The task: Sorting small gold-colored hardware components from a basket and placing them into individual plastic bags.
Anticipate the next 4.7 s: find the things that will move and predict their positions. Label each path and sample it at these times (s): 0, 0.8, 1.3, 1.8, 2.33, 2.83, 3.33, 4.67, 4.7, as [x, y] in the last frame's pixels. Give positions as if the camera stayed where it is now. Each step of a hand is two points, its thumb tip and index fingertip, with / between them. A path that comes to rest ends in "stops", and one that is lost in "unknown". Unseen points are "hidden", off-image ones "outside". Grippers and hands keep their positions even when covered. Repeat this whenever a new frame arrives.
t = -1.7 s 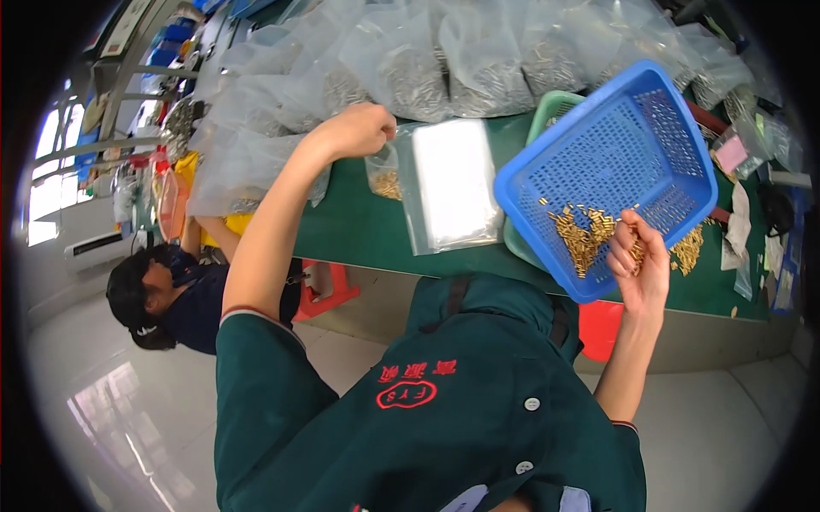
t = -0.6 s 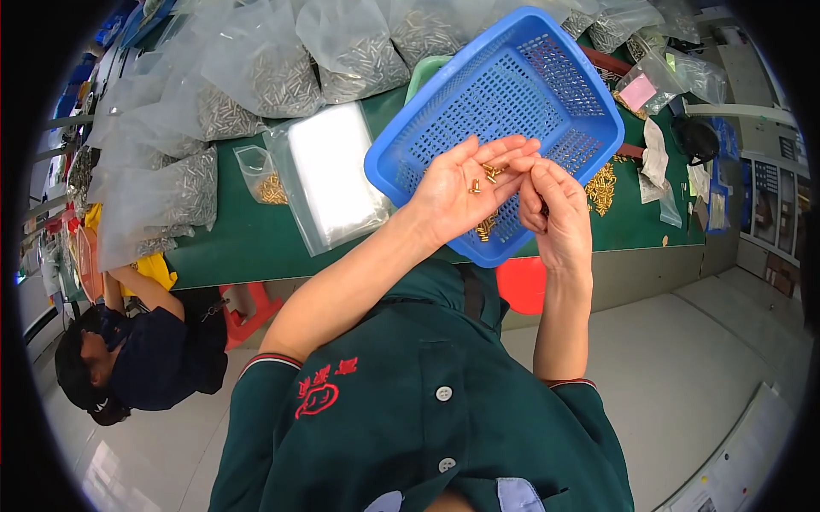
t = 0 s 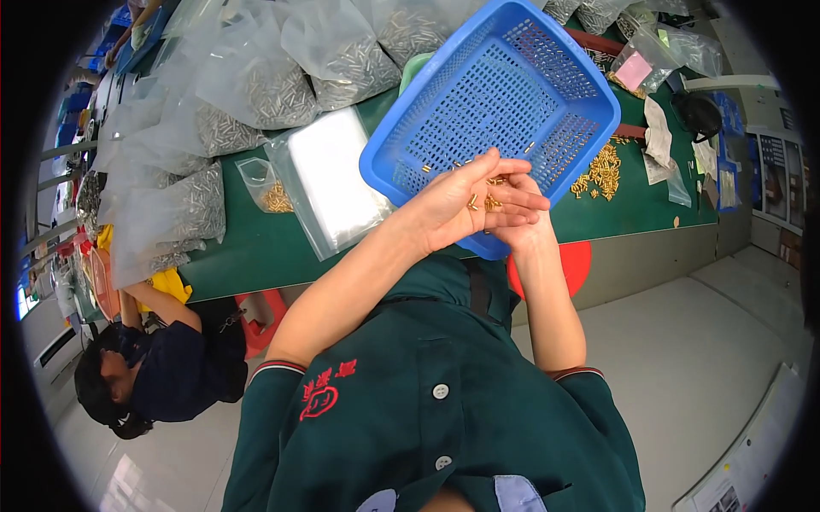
small batch of gold components: [487, 198] [487, 194] [459, 192] [428, 173] [275, 157] hidden hidden hidden hidden
left hand: [495, 155]/[524, 168] [497, 182]/[522, 154] [450, 156]/[478, 155] [410, 162]/[444, 149] [271, 144]/[287, 142] [257, 163]/[262, 166] [244, 176]/[258, 174] [471, 139]/[502, 136] [473, 141]/[502, 137]
right hand: [510, 164]/[497, 165] [515, 160]/[488, 156] [500, 167]/[483, 164] [499, 169]/[487, 167] [504, 167]/[495, 166] [510, 169]/[502, 167] [507, 170]/[499, 167] [526, 153]/[507, 159] [529, 153]/[511, 157]

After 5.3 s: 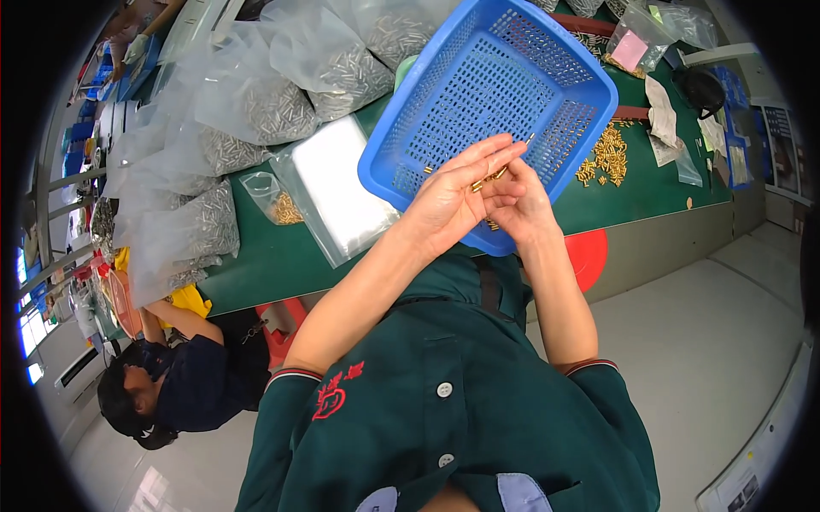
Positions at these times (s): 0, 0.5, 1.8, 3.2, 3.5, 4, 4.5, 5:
handful of small gold components: hidden [504, 194] [503, 180] [526, 191] [552, 184] [555, 180] [558, 176] [541, 172]
small batch of gold components: [487, 179] [470, 174] hidden hidden hidden hidden hidden hidden
small batch of gold components: hidden hidden hidden [473, 175] [466, 176] [464, 178] [460, 176] [269, 155]
left hand: [484, 157]/[502, 141] [462, 151]/[501, 133] [252, 184]/[262, 185] [462, 134]/[505, 130] [452, 135]/[497, 129] [453, 135]/[497, 128] [458, 158]/[495, 125] [246, 143]/[252, 129]
right hand: [504, 151]/[483, 151] [509, 159]/[486, 152] [506, 157]/[489, 154] [506, 152]/[482, 157] [541, 139]/[512, 140] unknown

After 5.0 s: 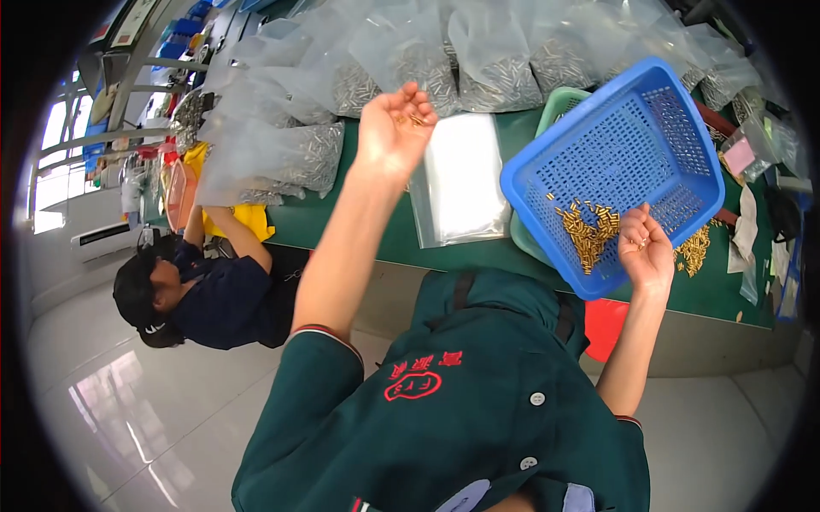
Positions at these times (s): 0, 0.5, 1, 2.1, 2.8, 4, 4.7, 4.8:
small batch of gold components: [418, 119] [391, 120] hidden hidden hidden hidden hidden hidden
small batch of gold components: hidden hidden hidden hidden [593, 210] [594, 227] [567, 198] [520, 159]
left hand: [398, 98]/[411, 87] [389, 99]/[411, 114] [390, 108]/[388, 123] [582, 175]/[617, 190] [588, 180]/[622, 189] [606, 200]/[637, 211] [557, 169]/[581, 169] [506, 125]/[526, 126]
right hand: [644, 213]/[643, 208] [641, 216]/[640, 212] [638, 214]/[636, 212] [611, 214]/[591, 208] [629, 209]/[608, 202] [618, 210]/[605, 202] [648, 206]/[629, 196] [652, 212]/[636, 202]

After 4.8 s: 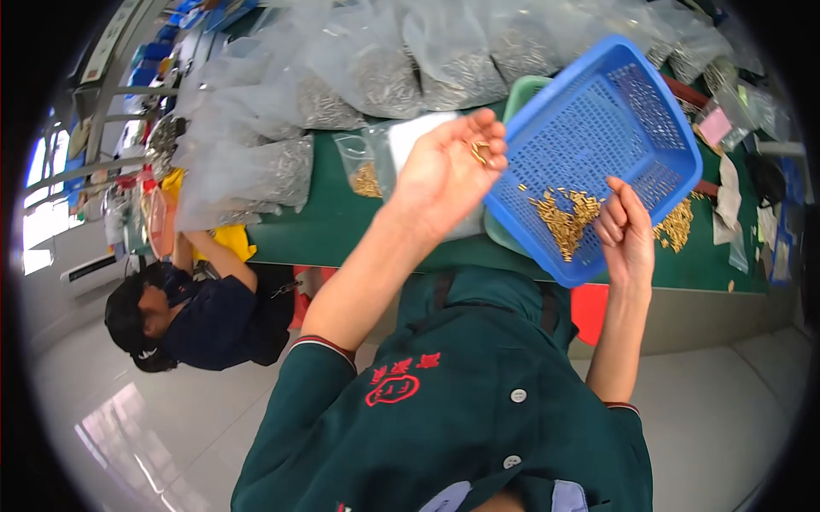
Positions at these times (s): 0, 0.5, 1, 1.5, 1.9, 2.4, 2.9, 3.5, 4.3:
handful of small gold components: hidden [612, 221] [612, 223] [600, 214] [606, 210] [614, 203] hidden hidden hidden
small batch of gold components: [480, 152] [350, 126] hidden hidden hidden hidden hidden hidden hidden
small batch of gold components: hidden hidden hidden hidden [554, 200] [564, 200] [560, 199] [426, 156] hidden
left hand: [463, 121]/[484, 119] [347, 102]/[371, 113] [354, 147]/[355, 151] [402, 93]/[421, 94] [557, 170]/[589, 172] [564, 171]/[594, 175] [558, 167]/[590, 169] [415, 123]/[437, 123] [362, 146]/[348, 151]
right hand: [626, 189]/[608, 181] [613, 187]/[598, 182] [611, 189]/[597, 184] [602, 197]/[596, 192] [570, 193]/[559, 190] [611, 194]/[597, 178] [614, 186]/[593, 189] [624, 186]/[612, 184] [613, 192]/[602, 188]

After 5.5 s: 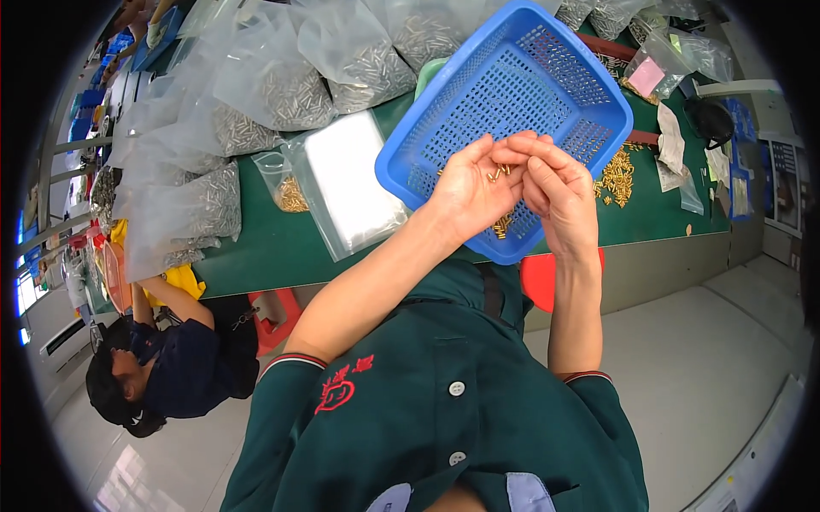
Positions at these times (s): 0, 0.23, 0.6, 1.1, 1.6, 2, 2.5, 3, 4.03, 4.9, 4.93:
handful of small gold components: hidden hidden hidden hidden hidden hidden [530, 196] [540, 193] [565, 185] [529, 182] [528, 184]
small batch of gold components: [498, 172] [498, 172] [502, 177] [496, 174] [419, 167] hidden hidden hidden hidden hidden hidden
left hand: [489, 138]/[529, 136] [487, 140]/[526, 140] [495, 144]/[531, 143] [481, 142]/[523, 142] [402, 130]/[421, 147] [282, 122]/[272, 148] [283, 127]/[272, 142] [488, 140]/[524, 138] [380, 146]/[389, 146] [270, 154]/[269, 156] [275, 143]/[277, 145]
right hand: [527, 163]/[507, 145] [527, 166]/[507, 144] [520, 168]/[498, 149] [538, 155]/[510, 150] [574, 154]/[551, 143] unknown

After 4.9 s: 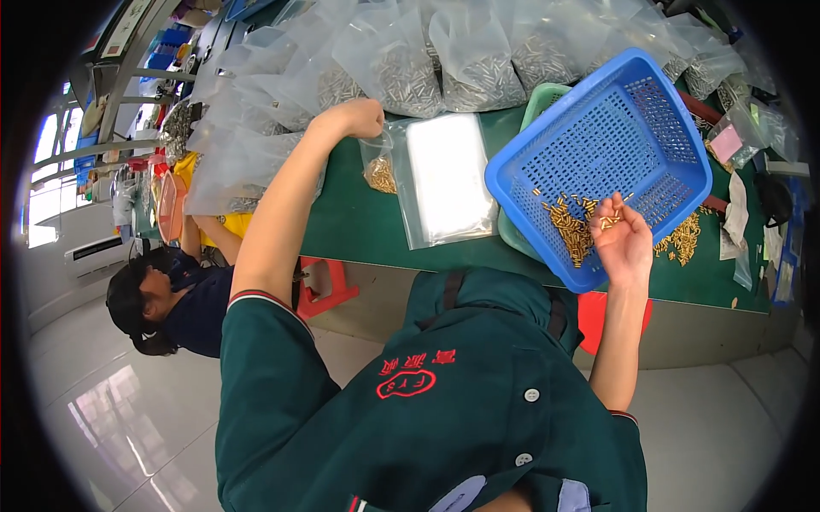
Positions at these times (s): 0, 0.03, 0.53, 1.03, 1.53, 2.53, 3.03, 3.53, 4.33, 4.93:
handful of small gold components: [610, 221] [608, 223] [611, 213] hidden hidden [637, 218] [627, 218] [625, 222] [626, 212] [583, 205]
small batch of gold components: hidden hidden [586, 213] [595, 207] [591, 206] [565, 191] [395, 103] hidden hidden hidden
left hand: [370, 130]/[368, 132] [380, 121]/[380, 123] [585, 182]/[595, 188] [597, 179]/[618, 188] [591, 175]/[627, 185] [564, 167]/[599, 159] [397, 92]/[408, 100] [367, 139]/[360, 140] [568, 174]/[596, 181] [581, 176]/[598, 183]
right hand: [622, 205]/[612, 195] [620, 207]/[611, 196] [622, 198]/[606, 183] [640, 197]/[622, 178] [620, 206]/[601, 191] [660, 204]/[634, 181] [644, 204]/[626, 186] [639, 208]/[625, 190] [656, 198]/[625, 171] [677, 215]/[634, 183]

